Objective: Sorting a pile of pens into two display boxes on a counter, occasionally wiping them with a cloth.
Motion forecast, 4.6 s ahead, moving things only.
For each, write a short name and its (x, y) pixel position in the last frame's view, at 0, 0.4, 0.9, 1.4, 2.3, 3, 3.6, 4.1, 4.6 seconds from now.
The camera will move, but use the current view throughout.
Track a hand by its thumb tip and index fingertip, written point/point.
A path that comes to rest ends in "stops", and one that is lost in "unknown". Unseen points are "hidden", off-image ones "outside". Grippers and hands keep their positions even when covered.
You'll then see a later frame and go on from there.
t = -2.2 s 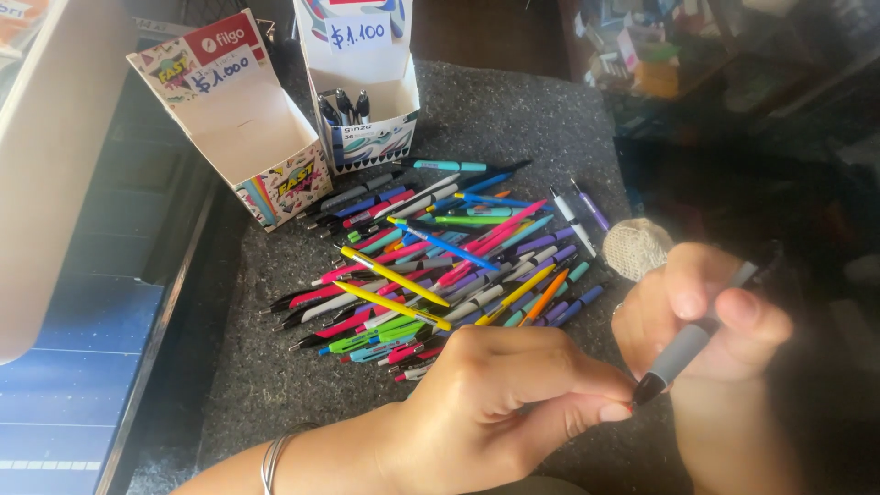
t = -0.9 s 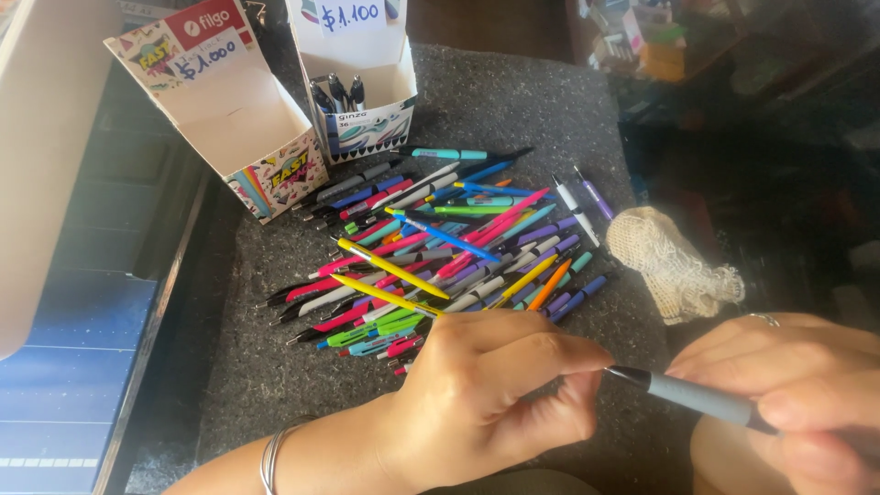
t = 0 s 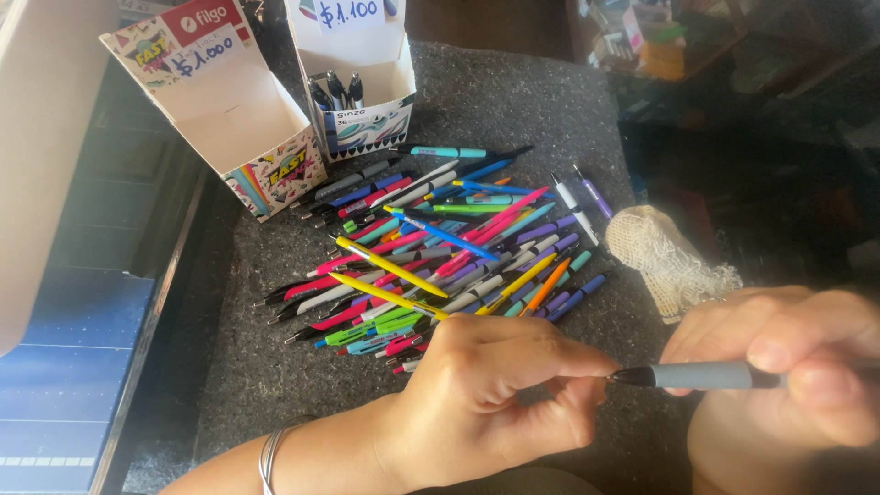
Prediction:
gray pen with black tip: (743, 375) (726, 304) (717, 288) (680, 323) hidden hidden hidden hidden hidden
white pen with black clip: (575, 209) (575, 209) (575, 209) (575, 209) (575, 209) (575, 209) (577, 211) (569, 226) (528, 259)
left hand: (599, 384)/(618, 377) (606, 367)/(603, 363) (567, 300)/(588, 349) (555, 264)/(579, 299) (506, 463)/(503, 408) (360, 302)/(388, 236) (365, 301)/(382, 253) (532, 280)/(537, 241) (545, 279)/(546, 279)
right hand: (809, 371)/(762, 359) (820, 314)/(768, 263) (864, 218)/(758, 301) (633, 304)/(600, 302) (344, 147)/(369, 115) (485, 108)/(473, 95) (558, 200)/(567, 184) (553, 219)/(551, 193) (587, 246)/(586, 215)

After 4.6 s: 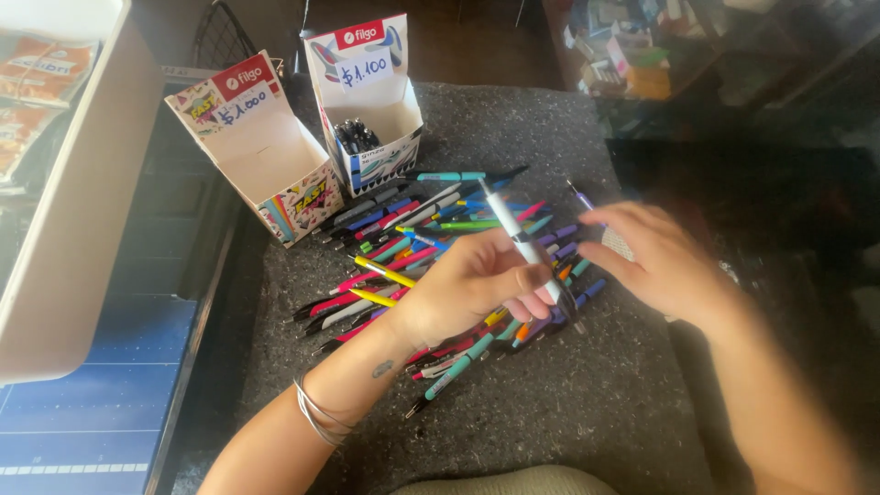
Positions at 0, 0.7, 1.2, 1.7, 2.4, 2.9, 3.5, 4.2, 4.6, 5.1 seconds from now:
white pen with black clip: (525, 247) (561, 260) (560, 259) (559, 257) (556, 246) (519, 263) (552, 184) hidden hidden hidden
gray pen with black tip: (366, 203) (366, 203) (366, 203) (366, 203) (366, 203) (366, 203) (366, 203) (366, 203) (366, 203) (437, 196)
cream knitted cloth: (619, 245) (570, 326) (600, 285) (672, 332) (617, 265) (602, 273) stops
left hand: (546, 275)/(547, 277) (572, 314)/(573, 303) (570, 334)/(566, 349) (535, 255)/(523, 237) (541, 263)/(561, 225) (534, 252)/(545, 224) (559, 282)/(501, 211) (559, 450)/(558, 406) (543, 436)/(548, 421) (552, 337)/(508, 335)
right hand: (585, 250)/(581, 223) (578, 326)/(599, 276) (577, 268)/(601, 205) (591, 314)/(636, 284) (647, 264)/(603, 194) (586, 267)/(576, 205) (573, 185)/(588, 155) (400, 145)/(367, 101) (390, 197)/(382, 193) (455, 211)/(457, 196)

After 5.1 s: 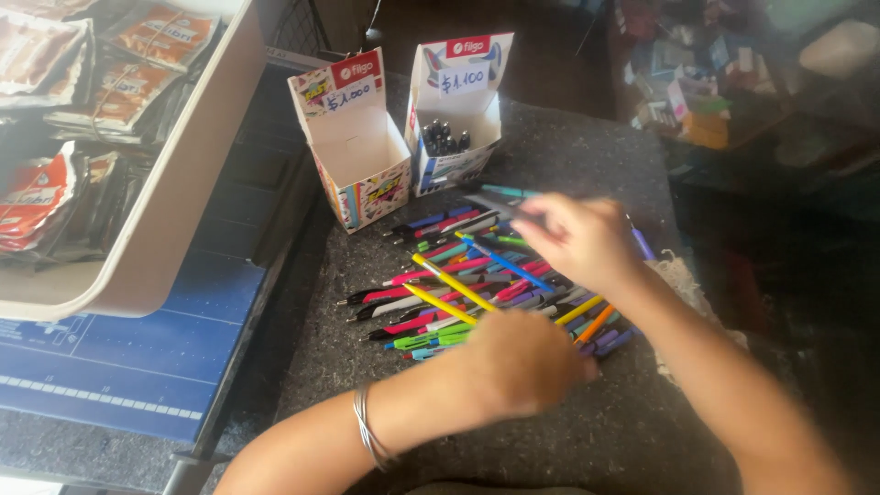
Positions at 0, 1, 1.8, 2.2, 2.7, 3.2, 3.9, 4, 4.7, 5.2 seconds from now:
gray pen with black tip: (506, 210) (663, 346) (622, 342) (596, 357) (488, 162) (462, 81) hidden hidden hidden hidden
white pen with black clip: (470, 226) (470, 226) (470, 226) (470, 226) (470, 226) (470, 226) (470, 226) (470, 226) (470, 226) (491, 220)
cream knitted cloth: (692, 302) (686, 310) (696, 256) (741, 241) outside (839, 325) (822, 357) (824, 356) (855, 365) (829, 362)
left hand: (605, 367)/(554, 357) (591, 365)/(622, 362) (629, 318)/(613, 360) (629, 350)/(614, 358) (533, 186)/(540, 185) (476, 108)/(471, 102) (486, 130)/(476, 122) (509, 134)/(504, 135) (485, 228)/(478, 217) (487, 229)/(479, 219)
right hand: (520, 227)/(526, 213) (616, 370)/(649, 313) (705, 253)/(714, 227) (745, 250)/(799, 214) outside (838, 322)/(863, 339) (815, 349)/(831, 348) (827, 353)/(858, 374) (851, 368)/(848, 355) (831, 367)/(853, 352)

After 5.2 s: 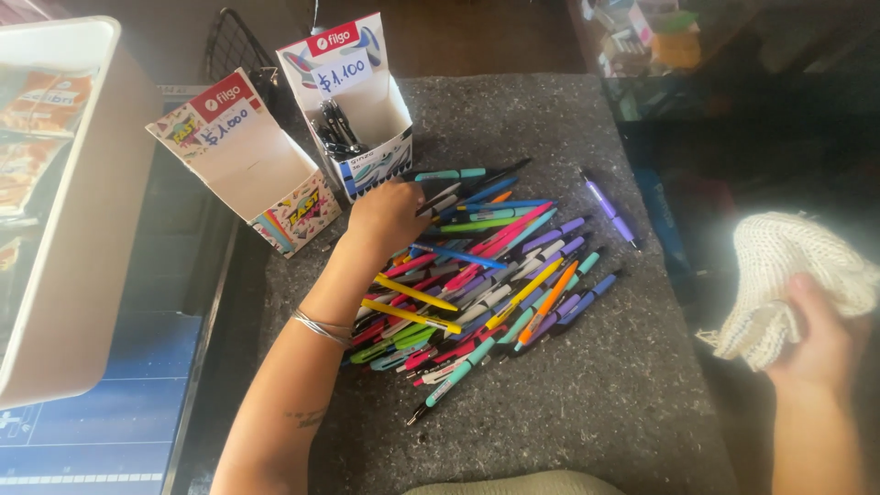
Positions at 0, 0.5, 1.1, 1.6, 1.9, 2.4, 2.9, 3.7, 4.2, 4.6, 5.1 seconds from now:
white pen with black clip: (435, 205) (431, 182) (554, 233) (579, 227) (521, 234) (565, 213) (525, 217) (352, 111) hidden hidden hidden
cream knitted cloth: (784, 282) (781, 279) (623, 289) (630, 253) (577, 277) (611, 241) (738, 226) (763, 218) (734, 212) (749, 211) (744, 183)
left hand: (426, 216)/(418, 208) (422, 195)/(424, 201) (531, 254)/(530, 219) (481, 238)/(544, 220) (549, 264)/(565, 228) (549, 243)/(548, 224) (518, 234)/(506, 234) (360, 120)/(344, 125) (354, 125)/(332, 130) (393, 193)/(387, 189) (352, 221)/(358, 219)
right hand: (797, 283)/(819, 262) (794, 285)/(820, 262) (640, 323)/(658, 212) (651, 231)/(688, 221) (571, 278)/(603, 251) (619, 318)/(658, 143) (730, 210)/(797, 211) (781, 196)/(813, 136) (744, 195)/(792, 178) (754, 189)/(773, 130) (765, 202)/(763, 194)

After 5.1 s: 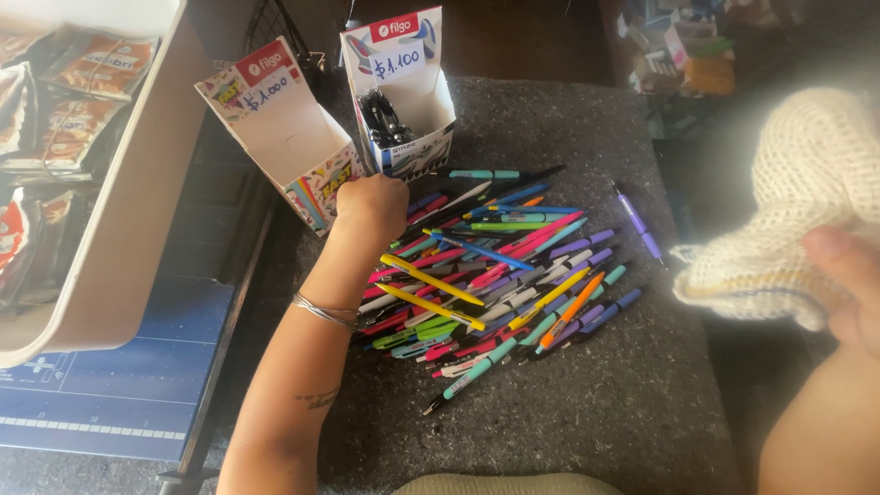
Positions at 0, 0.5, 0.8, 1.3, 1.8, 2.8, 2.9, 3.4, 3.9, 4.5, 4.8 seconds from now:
blue pen with black tip: (417, 205) (497, 220) (522, 228) (577, 246) (514, 181) (417, 80) (416, 88) hidden hidden hidden hidden
gray pen with black tip: hidden hidden hidden hidden hidden (514, 290) (514, 290) (514, 290) (514, 290) (558, 304) (581, 312)
cream knitted cloth: (791, 213) (734, 203) (587, 256) (604, 323) (619, 278) (704, 415) (702, 417) (678, 423) (662, 409) (628, 406) (628, 313)
left hand: (388, 211)/(393, 211) (450, 220)/(460, 223) (548, 271)/(570, 250) (606, 263)/(620, 214) (587, 275)/(620, 249) (421, 111)/(412, 61) (421, 113)/(408, 75) (402, 131)/(399, 111) (487, 288)/(471, 286) (495, 277)/(498, 272) (590, 319)/(592, 303)
right hand: (812, 234)/(809, 227) (688, 277)/(804, 132) (572, 288)/(579, 225) (567, 310)/(566, 240) (624, 290)/(637, 264) (703, 435)/(714, 429) (700, 437)/(712, 431) (673, 445)/(675, 432) (653, 436)/(645, 349) (614, 421)/(629, 385) (588, 348)/(657, 289)

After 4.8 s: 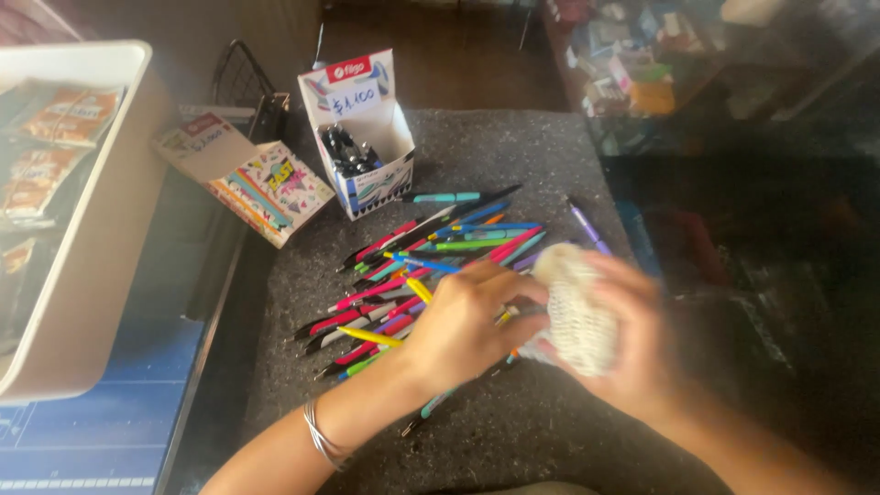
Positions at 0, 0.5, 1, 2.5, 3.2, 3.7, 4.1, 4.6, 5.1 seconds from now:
gray pen with black tip: (529, 311) (488, 276) (512, 284) hidden hidden hidden hidden hidden hidden
teal pen with black tip: (433, 404) (433, 404) (433, 404) (433, 404) (483, 369) (518, 345) (520, 318) (524, 275) (475, 244)
cream knitted cloth: (575, 309) (530, 341) (571, 337) (689, 274) (702, 277) (675, 287) (587, 354) (585, 323) (566, 353)
left hand: (543, 319)/(542, 303) (475, 261)/(463, 244) (546, 348)/(531, 230) (385, 157)/(386, 143) (466, 420)/(463, 368) (503, 369)/(483, 354) (536, 357)/(535, 344) (526, 298)/(543, 301) (478, 249)/(484, 248)
right hand: (545, 347)/(595, 285) (512, 334)/(521, 301) (549, 377)/(552, 294) (642, 285)/(678, 238) (655, 266)/(689, 244) (632, 309)/(662, 241) (577, 359)/(551, 319) (569, 324)/(572, 284) (568, 351)/(535, 311)

